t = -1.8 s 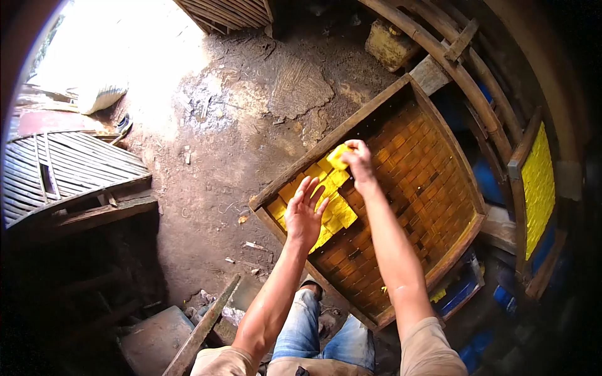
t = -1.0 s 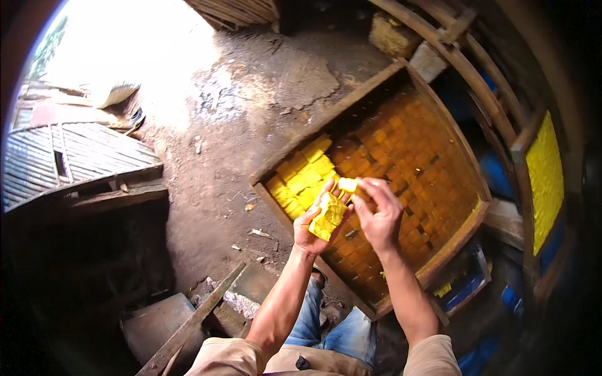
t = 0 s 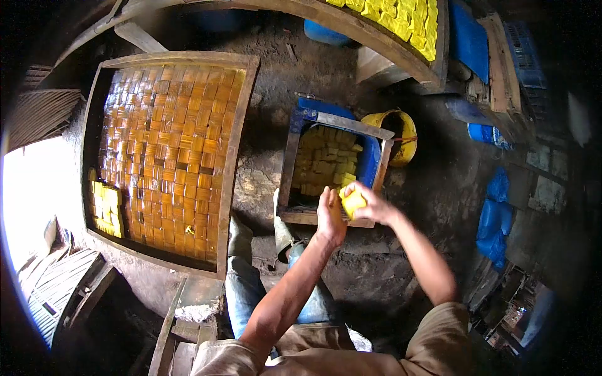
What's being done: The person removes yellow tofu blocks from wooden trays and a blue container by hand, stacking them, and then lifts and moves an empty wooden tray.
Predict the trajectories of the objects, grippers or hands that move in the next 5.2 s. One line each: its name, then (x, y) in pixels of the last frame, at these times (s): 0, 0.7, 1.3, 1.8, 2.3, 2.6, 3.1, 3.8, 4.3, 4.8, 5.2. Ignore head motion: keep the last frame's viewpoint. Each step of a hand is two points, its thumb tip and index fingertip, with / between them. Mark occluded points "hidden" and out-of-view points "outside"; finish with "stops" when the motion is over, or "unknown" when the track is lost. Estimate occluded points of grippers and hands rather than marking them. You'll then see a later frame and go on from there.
small handful of yellow tofu blocks: (353, 202) (349, 165) hidden hidden hidden hidden hidden hidden hidden hidden hidden
large stack of yellow tofu blocks: (110, 209) (110, 209) (110, 209) (110, 209) (110, 209) (103, 190) (98, 186) (82, 186) (93, 251) stops
left hand: (322, 191)/(333, 190) (254, 232)/(266, 217) (197, 258)/(203, 246) (107, 253)/(107, 246) (94, 240)/(96, 233) (89, 238)/(91, 230) (85, 238)/(86, 230) (75, 218)/(79, 202) (79, 260)/(78, 240) (80, 264)/(79, 247) (81, 265)/(79, 249)
right hand: (352, 215)/(346, 196) (354, 166)/(347, 158) (249, 250)/(245, 244) (113, 201)/(111, 189) (107, 200)/(101, 191) (97, 196)/(95, 183) (90, 191)/(91, 177) (76, 193)/(77, 185) (108, 215)/(107, 208) (105, 215)/(101, 206) (98, 204)/(95, 191)

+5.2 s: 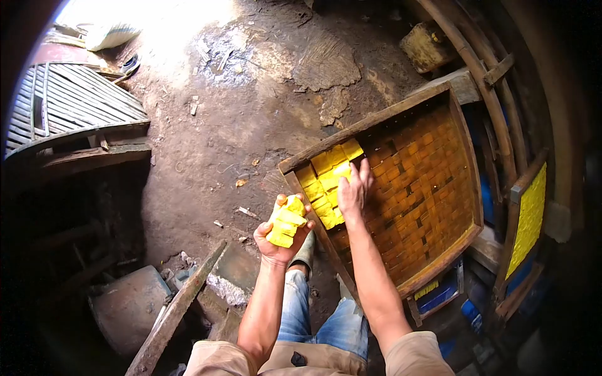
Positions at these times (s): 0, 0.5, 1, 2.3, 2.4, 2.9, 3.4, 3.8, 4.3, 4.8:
large stack of yellow tofu blocks: (287, 222) (285, 212) (290, 202) (278, 240) (278, 239) (276, 238) (286, 225) (312, 229) (297, 260) (281, 268)
left hand: (269, 225)/(282, 198) (265, 215)/(285, 184) (271, 207)/(285, 179) (251, 236)/(268, 215) (250, 235)/(266, 215) (242, 236)/(263, 213) (253, 219)/(281, 202) (288, 212)/(311, 209) (277, 242)/(302, 236) (257, 253)/(284, 244)
right hand: (343, 176)/(354, 160) (353, 149)/(355, 145) (361, 191)/(363, 168) (336, 196)/(343, 180) (335, 186)/(342, 171) (341, 167)/(341, 153) (330, 158)/(336, 145) (322, 254)/(313, 228) (323, 169)/(330, 159) (306, 180)/(317, 165)

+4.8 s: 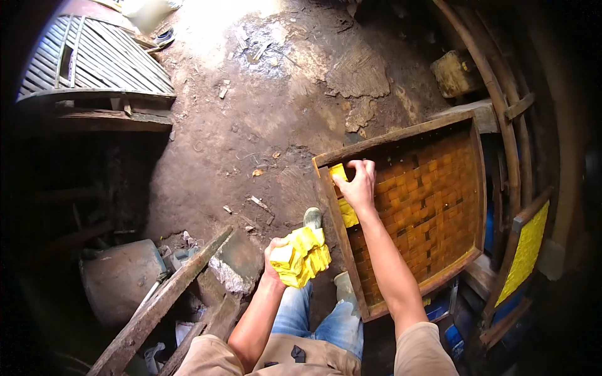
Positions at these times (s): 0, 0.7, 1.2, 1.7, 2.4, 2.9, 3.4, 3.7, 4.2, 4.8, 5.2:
large stack of yellow tofu blocks: (300, 257) (300, 259) (298, 260) (297, 262) (303, 268) (377, 307) (416, 338) (413, 331) (413, 325) (423, 321) (413, 326)
row of yellow tofu blocks: (342, 191) (342, 190) (344, 200) (353, 199) (350, 213) (427, 320) (420, 301) (397, 290) hidden hidden hidden
left hand: (283, 238)/(309, 232) (282, 242)/(309, 235) (278, 244)/(307, 236) (278, 247)/(307, 237) (288, 257)/(314, 243) (394, 305)/(400, 294) (430, 331)/(432, 328) (426, 324)/(429, 321) (427, 318)/(427, 316) (426, 312)/(427, 317) (425, 318)/(424, 319)
right hand: (337, 177)/(349, 165) (335, 182)/(345, 167) (350, 198)/(337, 180) (357, 203)/(349, 181) (353, 225)/(354, 204) (439, 331)/(443, 317) (420, 306)/(427, 301) (399, 294)/(402, 286) (414, 293)/(419, 288) (430, 332)/(441, 319) (423, 288)/(428, 279)

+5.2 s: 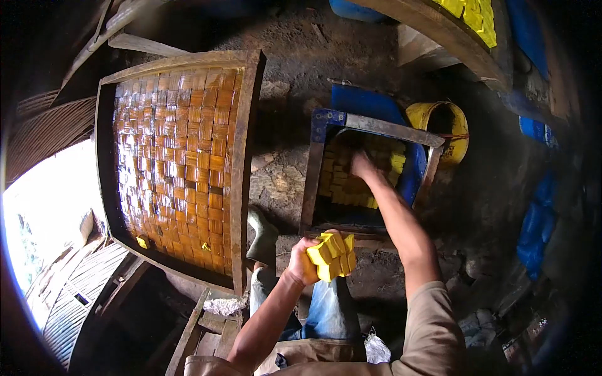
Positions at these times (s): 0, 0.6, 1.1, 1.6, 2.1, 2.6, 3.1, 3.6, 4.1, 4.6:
large stack of yellow tofu blocks: (332, 256) (333, 245) (374, 215) (367, 172) (358, 178) (358, 178) (358, 178) hidden hidden hidden
single yellow tofu block: (143, 242) (143, 242) (143, 242) (143, 242) (143, 242) (143, 242) (143, 242) (143, 238) (226, 261) (381, 186)
left hand: (314, 241)/(338, 233) (321, 228)/(338, 225) (347, 210)/(335, 203) (282, 241)/(298, 233) (239, 261)/(256, 249) (206, 277)/(217, 263) (192, 277)/(196, 266) (139, 243)/(131, 235) (215, 266)/(210, 252) (275, 260)/(274, 247)
right hand: (350, 165)/(345, 148) (334, 250)/(348, 215) (382, 207)/(376, 195) (357, 178)/(370, 163) (368, 185)/(375, 165) (368, 196)/(375, 171) (371, 178)/(369, 165) (376, 178)/(375, 163) (274, 290)/(278, 258) (380, 187)/(385, 177)

